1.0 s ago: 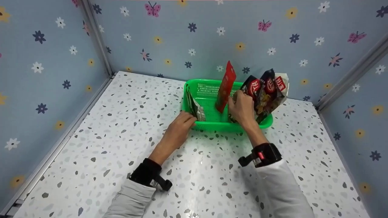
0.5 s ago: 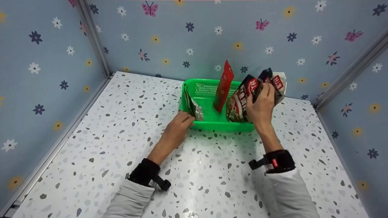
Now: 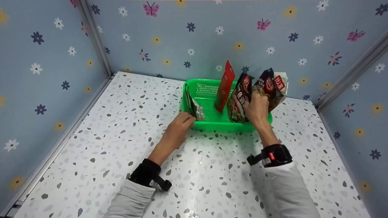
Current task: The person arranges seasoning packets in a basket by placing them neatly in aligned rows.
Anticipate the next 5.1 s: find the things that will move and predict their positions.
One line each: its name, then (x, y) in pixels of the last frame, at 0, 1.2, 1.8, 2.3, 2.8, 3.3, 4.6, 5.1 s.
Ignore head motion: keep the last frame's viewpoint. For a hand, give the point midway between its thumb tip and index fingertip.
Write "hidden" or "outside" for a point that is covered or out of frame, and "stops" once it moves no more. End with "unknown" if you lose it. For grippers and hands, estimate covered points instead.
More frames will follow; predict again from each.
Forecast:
small pale green-and-white seasoning packet: (198, 108) (195, 106) (205, 102) (215, 102) (217, 102) (217, 102) (221, 95) (221, 95)
small yellow seasoning packet: hidden hidden (192, 105) (192, 105) (192, 105) (192, 105) (193, 100) (200, 103)
right hand: (243, 96) (190, 105) (204, 106) (213, 102) (214, 103) (220, 102) (192, 103) (204, 104)

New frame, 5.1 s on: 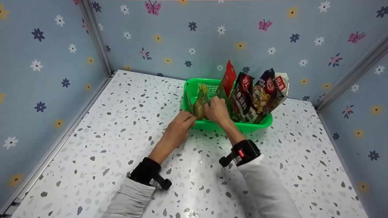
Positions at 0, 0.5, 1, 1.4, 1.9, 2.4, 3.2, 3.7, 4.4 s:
small yellow seasoning packet: (201, 102) (214, 101) (215, 101) (215, 102) (221, 94) stops
small green-and-orange seasoning packet: (190, 104) (190, 104) (190, 104) (190, 104) (190, 104) (189, 102) (207, 102) (211, 103) (213, 103)
right hand: (204, 103) (215, 102) (215, 103) (221, 105) (197, 100) (185, 103) (208, 103) (213, 104) (218, 106)

